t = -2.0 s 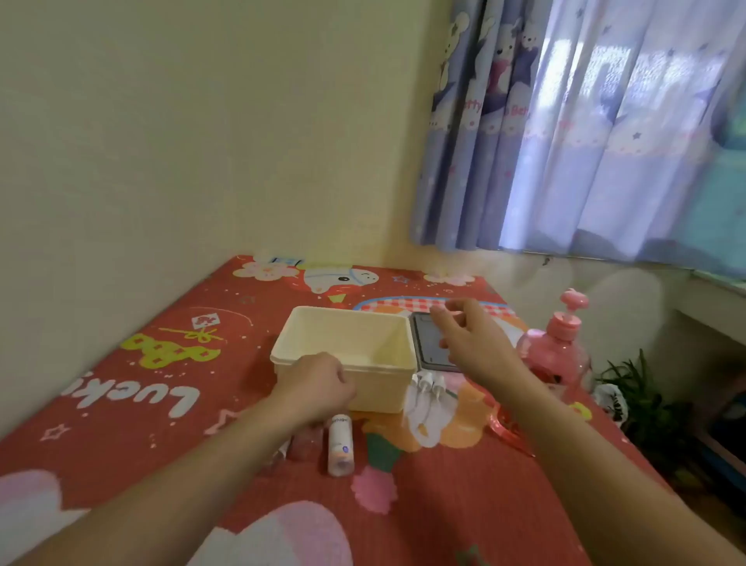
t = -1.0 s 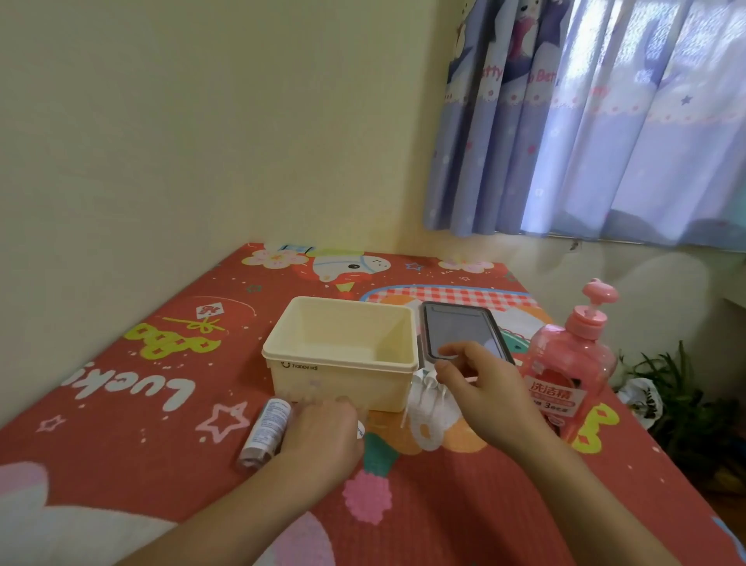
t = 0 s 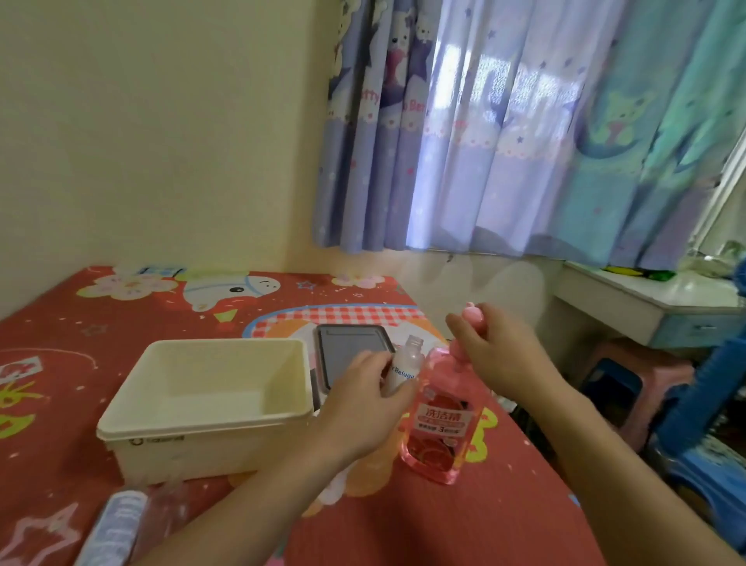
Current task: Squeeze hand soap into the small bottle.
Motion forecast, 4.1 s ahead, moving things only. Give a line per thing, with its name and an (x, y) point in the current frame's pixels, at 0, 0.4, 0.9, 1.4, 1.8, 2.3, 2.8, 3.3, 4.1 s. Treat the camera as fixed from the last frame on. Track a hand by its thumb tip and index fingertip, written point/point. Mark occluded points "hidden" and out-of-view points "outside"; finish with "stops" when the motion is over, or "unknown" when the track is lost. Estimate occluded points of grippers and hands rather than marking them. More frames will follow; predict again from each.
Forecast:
small frosted bottle with label: (402, 369) (395, 360) (392, 370) (393, 361) (395, 359) (392, 347) (392, 354) (393, 348) (394, 342)
pink soap pump bottle: (444, 411) (427, 423) stops
left hand: (417, 374)/(407, 373) (415, 363)/(408, 359) (406, 379)/(407, 364) (407, 370)/(407, 361) (409, 373)/(410, 357) (409, 359)/(414, 345) (413, 362)/(413, 353) (418, 356)/(412, 347) (415, 354)/(405, 347)
right hand: (450, 313)/(462, 328) (436, 313)/(443, 334) (436, 328)/(417, 316) (423, 293)/(431, 343) (424, 318)/(427, 348) (421, 312)/(433, 347) (417, 311)/(424, 335) (409, 303)/(428, 345) (402, 291)/(427, 334)

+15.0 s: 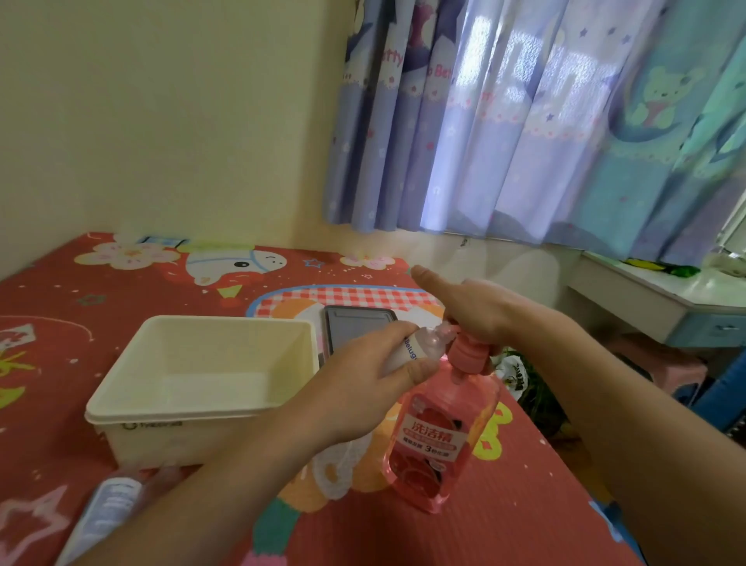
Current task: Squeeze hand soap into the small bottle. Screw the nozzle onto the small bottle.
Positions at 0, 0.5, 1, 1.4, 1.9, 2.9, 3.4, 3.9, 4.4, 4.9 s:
small frosted bottle with label: (415, 349) (419, 348) (419, 351) (420, 351) (415, 354) (402, 360) (377, 347) (355, 346) (308, 349) (291, 364)
pink soap pump bottle: (438, 426) (441, 425) (438, 426) (439, 426) (438, 427) (459, 414) (481, 399) (454, 414) stops
left hand: (438, 356)/(430, 328) (443, 353)/(438, 334) (440, 354)/(437, 337) (442, 352)/(437, 335) (439, 357)/(434, 343) (420, 364)/(417, 349) (393, 355)/(387, 338) (372, 354)/(368, 332) (328, 356)/(322, 335) (313, 371)/(306, 348)
right hand: (409, 265)/(444, 320) (415, 257)/(450, 313) (410, 263)/(439, 321) (421, 262)/(445, 332) (463, 267)/(447, 334) (458, 398)/(458, 369) (466, 386)/(467, 352) (491, 302)/(511, 259) (393, 329)/(382, 334) (366, 382)/(366, 395)

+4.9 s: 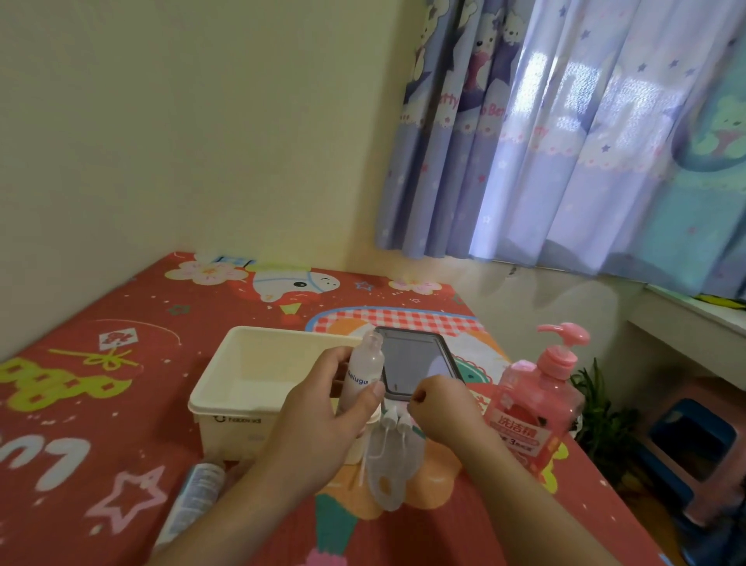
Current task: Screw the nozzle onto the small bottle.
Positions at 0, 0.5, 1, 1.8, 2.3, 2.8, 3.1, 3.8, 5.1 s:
small frosted bottle with label: (361, 373) (345, 377) (344, 380) (347, 392) (345, 390) (347, 399) (353, 406) (360, 397) (366, 394)
white spray nozzle with tube: (404, 424) (400, 424) (420, 373) (380, 272) (356, 337) (360, 356) (369, 366) (379, 357) (383, 352)
left hand: (380, 382)/(375, 360) (361, 384)/(355, 359) (361, 390)/(354, 363) (366, 397)/(358, 370) (363, 394)/(355, 368) (367, 403)/(360, 373) (376, 408)/(372, 382) (381, 403)/(378, 372) (388, 399)/(385, 369)
right hand: (418, 401)/(417, 414) (405, 418)/(413, 426) (419, 369)/(433, 388) (382, 273)/(385, 276) (359, 339)/(348, 317) (369, 354)/(345, 348) (363, 368)/(366, 366) (363, 370)/(374, 367) (368, 370)/(369, 360)

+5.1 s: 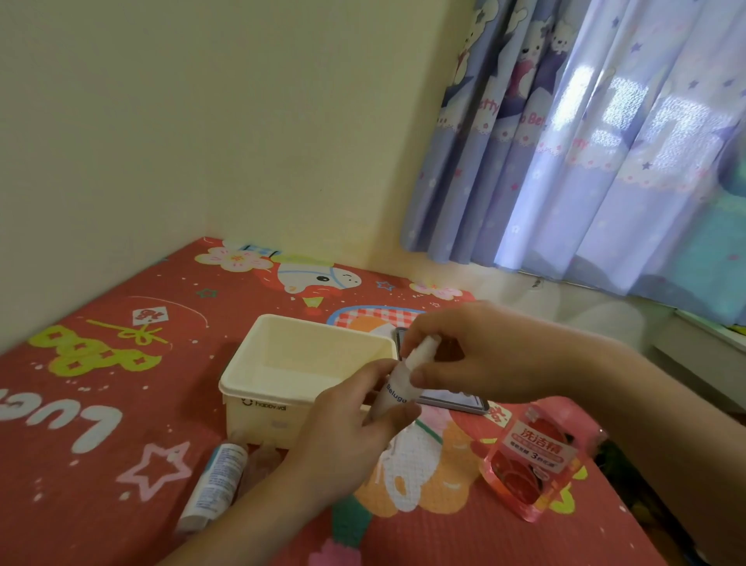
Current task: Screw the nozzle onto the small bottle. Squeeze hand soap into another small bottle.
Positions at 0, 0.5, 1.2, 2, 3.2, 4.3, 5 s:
small frosted bottle with label: (396, 393) (395, 392) (370, 406) (332, 463) stops
pink soap pump bottle: (540, 446) (540, 446) (540, 446) (540, 446) (540, 446) (540, 446) (575, 444)
white spray nozzle with tube: (422, 354) (423, 351) (387, 359) (347, 420) stops
small clear bottle: (259, 468) (259, 468) hidden hidden hidden (434, 377) (527, 392)
left hand: (419, 400)/(418, 370) (420, 400)/(413, 362) (395, 414)/(390, 381) (294, 463)/(281, 447) (305, 466)/(285, 457) (454, 386)/(422, 379) (545, 407)/(522, 386)
right hand: (404, 370)/(404, 360) (404, 361)/(411, 357) (374, 369)/(381, 370) (328, 424)/(356, 429) (410, 345)/(406, 382) (557, 300)/(545, 296) (569, 381)/(592, 340)

